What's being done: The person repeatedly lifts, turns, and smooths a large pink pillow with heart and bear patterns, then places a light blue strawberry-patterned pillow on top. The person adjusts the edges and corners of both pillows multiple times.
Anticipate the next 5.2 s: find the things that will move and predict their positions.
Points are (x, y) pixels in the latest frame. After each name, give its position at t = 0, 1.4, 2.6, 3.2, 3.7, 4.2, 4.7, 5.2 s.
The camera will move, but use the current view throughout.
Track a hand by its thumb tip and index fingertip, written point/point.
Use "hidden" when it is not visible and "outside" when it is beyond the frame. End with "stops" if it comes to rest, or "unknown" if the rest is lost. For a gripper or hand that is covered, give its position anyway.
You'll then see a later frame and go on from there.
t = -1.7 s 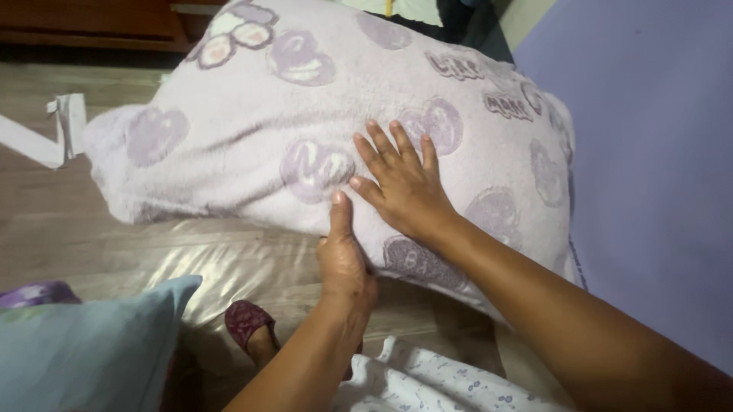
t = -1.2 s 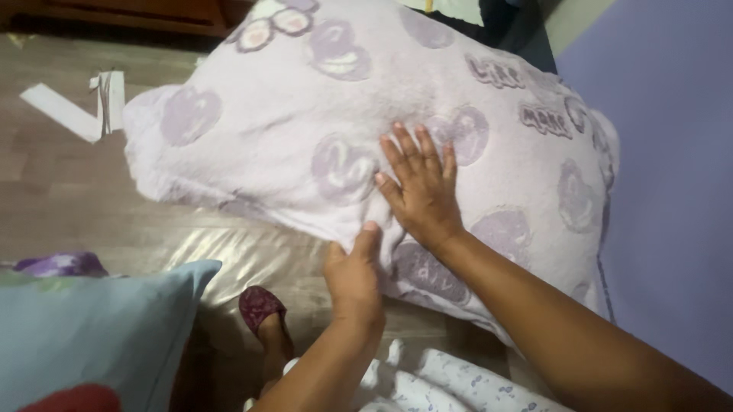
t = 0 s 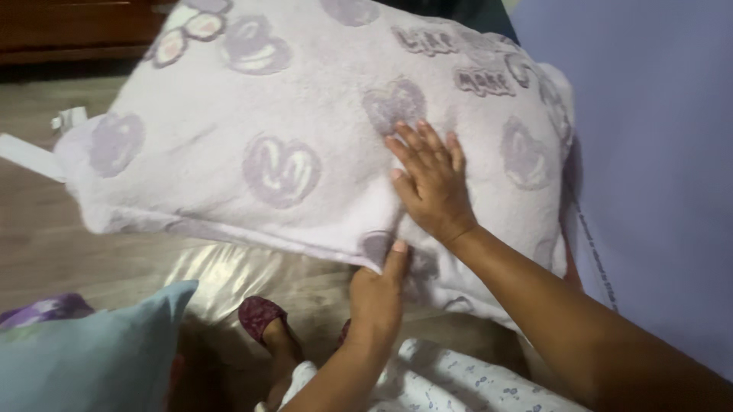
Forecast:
pink pillow with heart and cartoon pattern: (332, 126) (343, 143) (336, 124) (350, 131) (353, 132) (364, 132) (354, 135) (374, 137)
left hand: (401, 246)/(411, 252) (471, 287)/(461, 305) (491, 256)/(501, 212) (495, 256)/(505, 222) (493, 301)/(519, 242) (477, 277)/(481, 243) (468, 257)/(468, 246) (511, 251)/(508, 210)
right hand: (396, 174)/(390, 141) (463, 221)/(483, 182) (525, 227)/(530, 230) (489, 279)/(512, 238) (540, 310)/(528, 260) (566, 291)/(540, 274) (565, 259)/(556, 243) (588, 281)/(559, 272)

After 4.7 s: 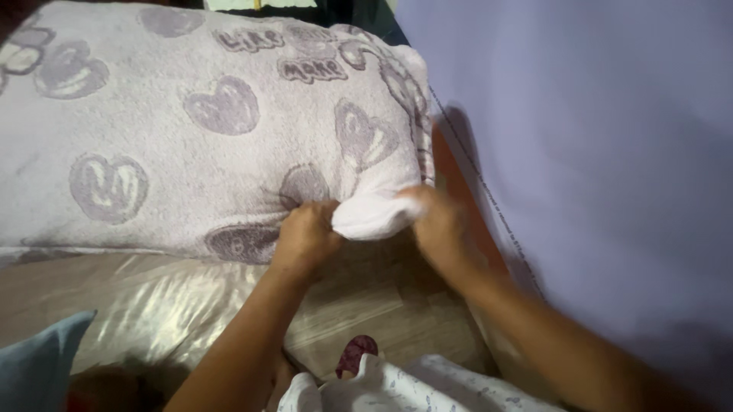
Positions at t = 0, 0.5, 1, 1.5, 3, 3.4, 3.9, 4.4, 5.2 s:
pink pillow with heart and cartoon pattern: (172, 126) (182, 123) (179, 130) (184, 126) (193, 106) (204, 111) (204, 109) (203, 102) (210, 91)
left hand: (339, 224)/(340, 214) (362, 207)/(355, 171) (350, 201)/(347, 178) (339, 168)/(339, 160) (365, 130)/(345, 95) (383, 130)/(350, 99) (340, 98)/(308, 68) (320, 95)/(289, 69) (316, 52)/(289, 30)
right hand: (414, 204)/(399, 191) (435, 220)/(407, 217) (416, 245)/(393, 250) (404, 165)/(401, 147) (407, 109)/(412, 122) (410, 114)/(422, 108) (360, 103)/(354, 89) (325, 93)/(325, 56) (346, 37)/(337, 16)

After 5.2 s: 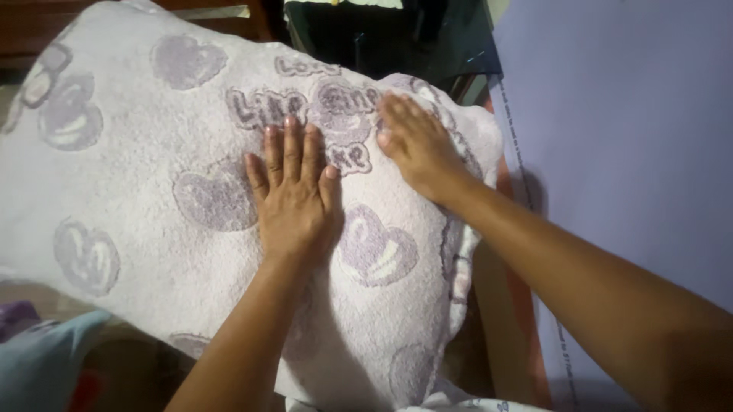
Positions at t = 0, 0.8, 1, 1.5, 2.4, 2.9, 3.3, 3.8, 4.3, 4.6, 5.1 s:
pink pillow with heart and cartoon pattern: (189, 200) (186, 189) (167, 182) (184, 195) (215, 176) (212, 189) (220, 197) (228, 208) (212, 192) (218, 199) (214, 202)
left hand: (330, 168)/(308, 126) (336, 165)/(314, 121) (368, 155)/(364, 113) (368, 164)/(364, 130) (398, 134)/(374, 93) (454, 170)/(434, 128) (451, 174)/(425, 130) (482, 175)/(470, 174) (455, 211)/(456, 201) (474, 201)/(464, 205) (460, 221)/(454, 215)
right hand: (383, 135)/(381, 100) (386, 140)/(396, 105) (392, 133)/(408, 100) (402, 109)/(413, 105) (439, 137)/(453, 113) (459, 132)/(463, 105) (474, 156)/(463, 145) (490, 154)/(474, 134) (480, 194)/(478, 162) (482, 213)/(513, 183) (457, 240)/(478, 211)

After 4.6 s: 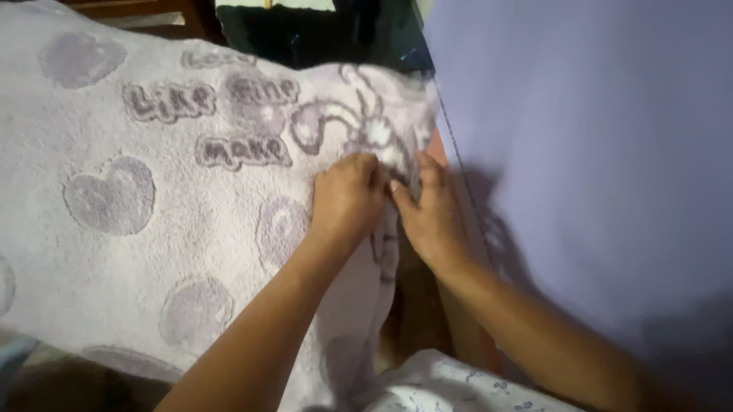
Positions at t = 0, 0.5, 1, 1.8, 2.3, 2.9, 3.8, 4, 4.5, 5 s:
pink pillow with heart and cartoon pattern: (103, 204) (105, 208) (94, 212) (76, 213) (84, 211) (87, 214) (115, 214) (138, 211) (135, 211) (77, 226)
left hand: (383, 172)/(375, 177) (374, 194)/(369, 190) (334, 224)/(336, 178) (265, 193)/(265, 150) (204, 202)/(172, 159) (165, 195)/(114, 156) (4, 246)/outside outside outside outside
right hand: (396, 183)/(421, 150) (377, 213)/(393, 182) (367, 219)/(382, 208) (285, 214)/(282, 171) (270, 213)/(279, 166) (219, 198)/(206, 153) (56, 215)/(43, 165) (24, 231)/(14, 174) outside outside

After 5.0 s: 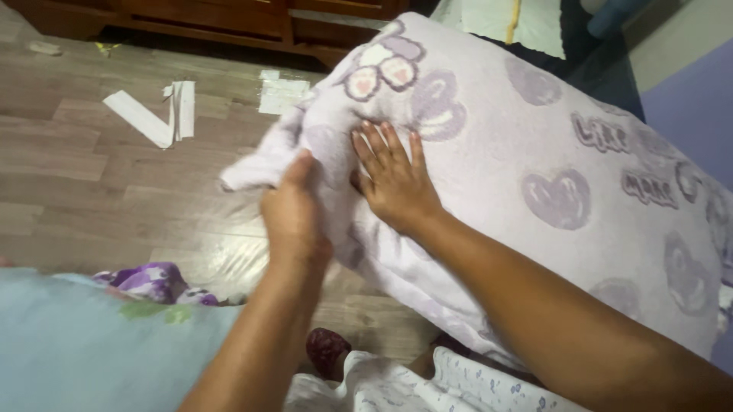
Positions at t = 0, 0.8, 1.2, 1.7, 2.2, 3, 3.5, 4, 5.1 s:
pink pillow with heart and cartoon pattern: (510, 200) (493, 206) (503, 194) (517, 205) (509, 206) (508, 207) (540, 212) (509, 210) (509, 214)
left hand: (303, 155)/(314, 153) (421, 254)/(419, 258) (445, 269)/(452, 276) (477, 287)/(447, 271) (555, 341)/(552, 362) (580, 392)/(558, 409) outside outside outside
right hand: (357, 173)/(355, 129) (450, 240)/(449, 198) (450, 225)/(454, 182) (476, 244)/(468, 203) (532, 290)/(524, 242) (577, 305)/(570, 263) (607, 317)/(605, 276) (597, 328)/(602, 288) (646, 397)/(616, 350)

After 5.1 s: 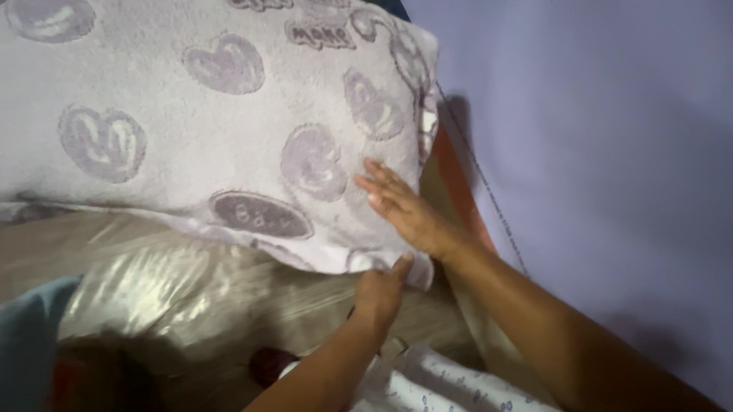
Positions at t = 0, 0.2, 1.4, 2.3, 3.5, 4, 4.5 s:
pink pillow with heart and cartoon pattern: (183, 92) (189, 93) (203, 96) (200, 91) (228, 74) (183, 50) (225, 78)
left hand: (406, 255)/(402, 266) (415, 252)/(418, 272) (262, 229)/(255, 240) (111, 171)/(137, 181) outside outside outside/(35, 96)
right hand: (372, 198)/(355, 178) (384, 193)/(364, 174) (333, 172)/(320, 129) (174, 153)/(170, 126) (28, 101)/(18, 74) (43, 100)/(15, 64) (9, 25)/(6, 9)

